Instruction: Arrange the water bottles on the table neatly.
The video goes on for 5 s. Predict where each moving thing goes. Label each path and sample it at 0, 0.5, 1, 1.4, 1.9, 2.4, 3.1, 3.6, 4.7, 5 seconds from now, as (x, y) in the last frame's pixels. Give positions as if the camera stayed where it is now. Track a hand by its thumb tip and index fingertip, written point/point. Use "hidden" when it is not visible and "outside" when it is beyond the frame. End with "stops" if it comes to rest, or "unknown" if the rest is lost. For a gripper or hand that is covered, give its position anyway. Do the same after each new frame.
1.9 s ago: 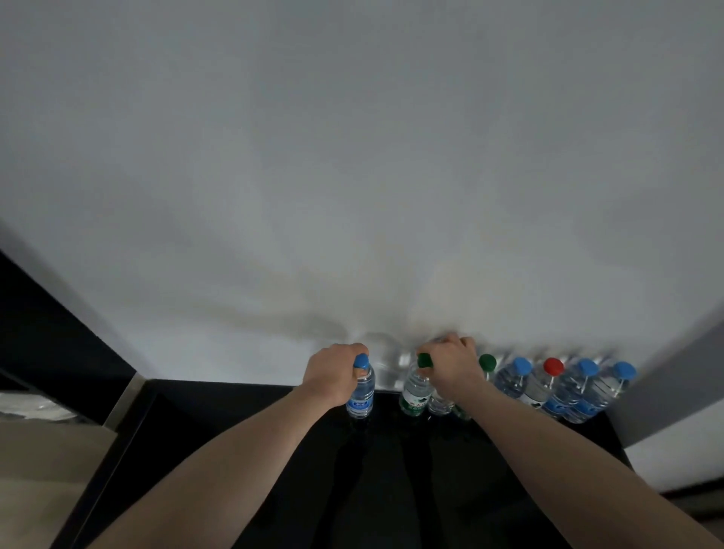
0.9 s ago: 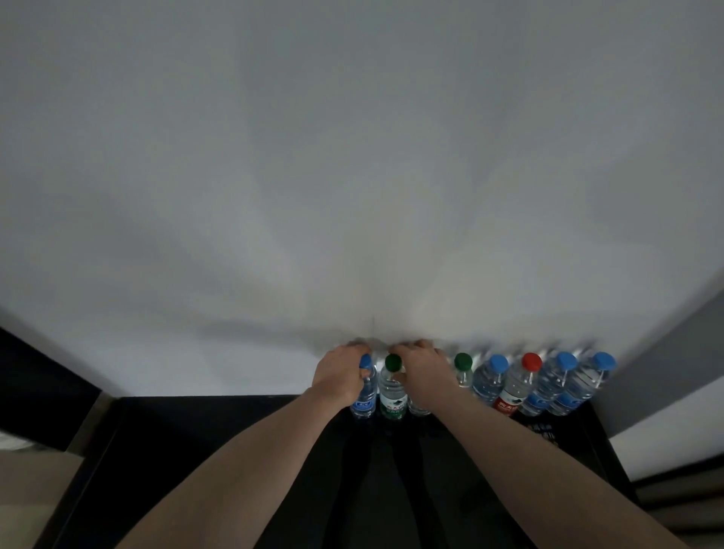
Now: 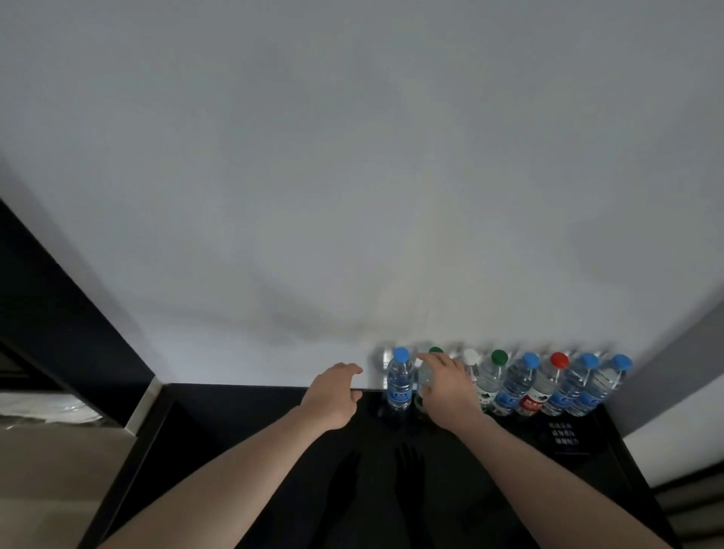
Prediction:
blue-capped water bottle: hidden hidden hidden hidden outside outside outside outside (355, 428) (371, 400)
left hand: (357, 386)/(360, 362) (396, 359)/(401, 340) (415, 348)/(413, 349) (416, 356)/(414, 342) (269, 463)/(274, 431) outside outside (212, 533)/(205, 523) (352, 408)/(358, 394) (363, 376)/(373, 366)
right hand: (426, 383)/(421, 352) (466, 394)/(451, 351) (459, 382)/(445, 343) (457, 384)/(446, 345) (378, 468)/(375, 421) outside/(228, 530) outside outside/(328, 548) (473, 460)/(467, 408) (481, 415)/(473, 374)

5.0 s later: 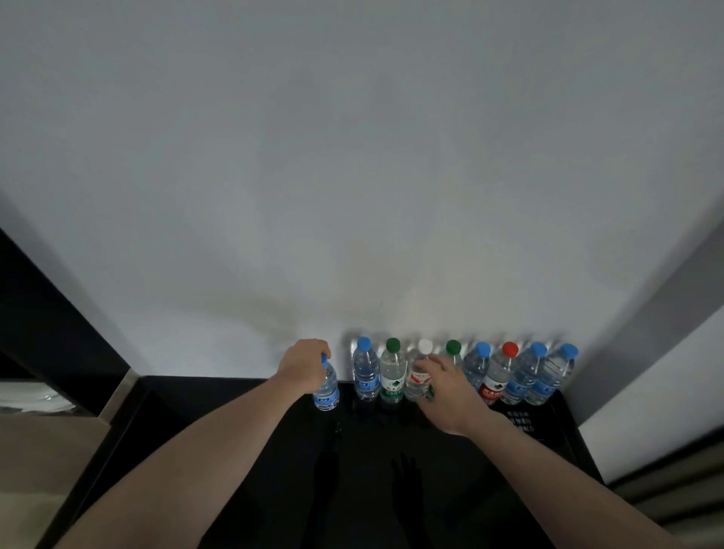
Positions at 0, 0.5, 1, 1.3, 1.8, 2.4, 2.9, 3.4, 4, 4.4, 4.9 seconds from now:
blue-capped water bottle: (326, 386) (337, 376) (344, 374) stops
left hand: (316, 363)/(327, 354) (326, 357)/(340, 351) (336, 356)/(349, 347) (344, 353)/(349, 345) (336, 356)/(346, 347) (342, 352)/(349, 346) (365, 342)/(373, 333) (369, 352)/(363, 333) (367, 354)/(358, 348) (368, 356)/(358, 347) (366, 352)/(360, 339)
right hand: (421, 398)/(417, 360) (414, 373)/(412, 340) (410, 369)/(412, 336) (411, 368)/(412, 337) (414, 373)/(413, 337) (414, 376)/(413, 337) (438, 376)/(434, 339) (488, 355)/(495, 334) (543, 368)/(552, 345) (539, 366)/(551, 354) (539, 368)/(542, 358)

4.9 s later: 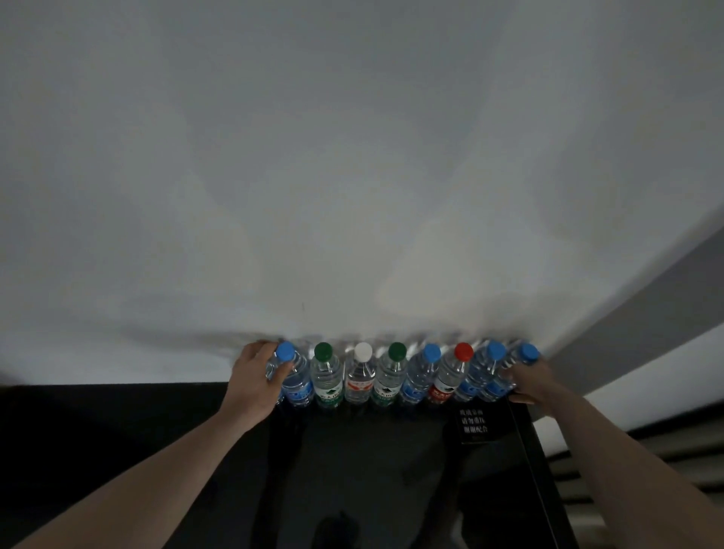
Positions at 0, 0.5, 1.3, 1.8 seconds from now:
left hand: (287, 363)/(281, 344) (283, 364)/(279, 342) (271, 364)/(265, 339) (236, 406)/(241, 353)
right hand: (498, 372)/(502, 361) (496, 372)/(500, 360) (485, 370)/(494, 360) (481, 396)/(519, 361)

